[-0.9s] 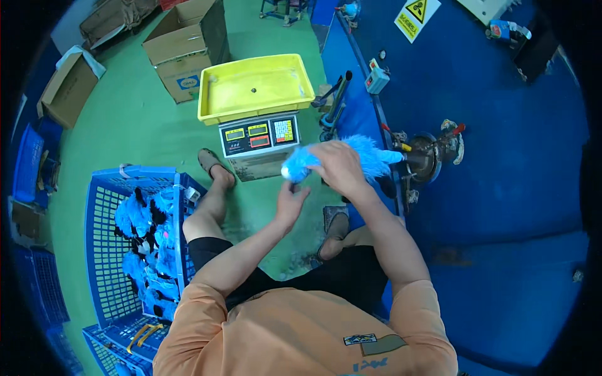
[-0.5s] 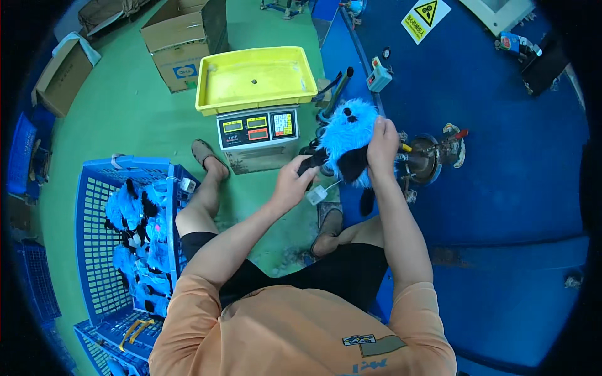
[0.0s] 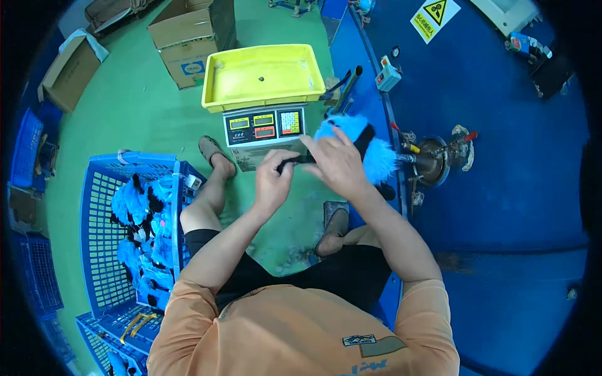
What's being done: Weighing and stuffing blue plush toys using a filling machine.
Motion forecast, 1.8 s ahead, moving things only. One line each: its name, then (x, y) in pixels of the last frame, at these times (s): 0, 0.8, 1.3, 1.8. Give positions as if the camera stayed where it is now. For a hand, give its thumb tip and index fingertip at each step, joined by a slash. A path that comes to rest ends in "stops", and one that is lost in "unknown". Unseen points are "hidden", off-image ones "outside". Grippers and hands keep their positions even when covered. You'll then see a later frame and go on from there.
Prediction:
blue furry plush toy with black limbs: (357, 150) (372, 159) (395, 159) (393, 160)
left hand: (296, 165)/(301, 155) (314, 165)/(312, 158) (327, 162)/(330, 159) (326, 167)/(328, 163)
right hand: (319, 152)/(320, 138) (344, 161)/(346, 149) (370, 159)/(370, 150) (367, 159)/(368, 152)

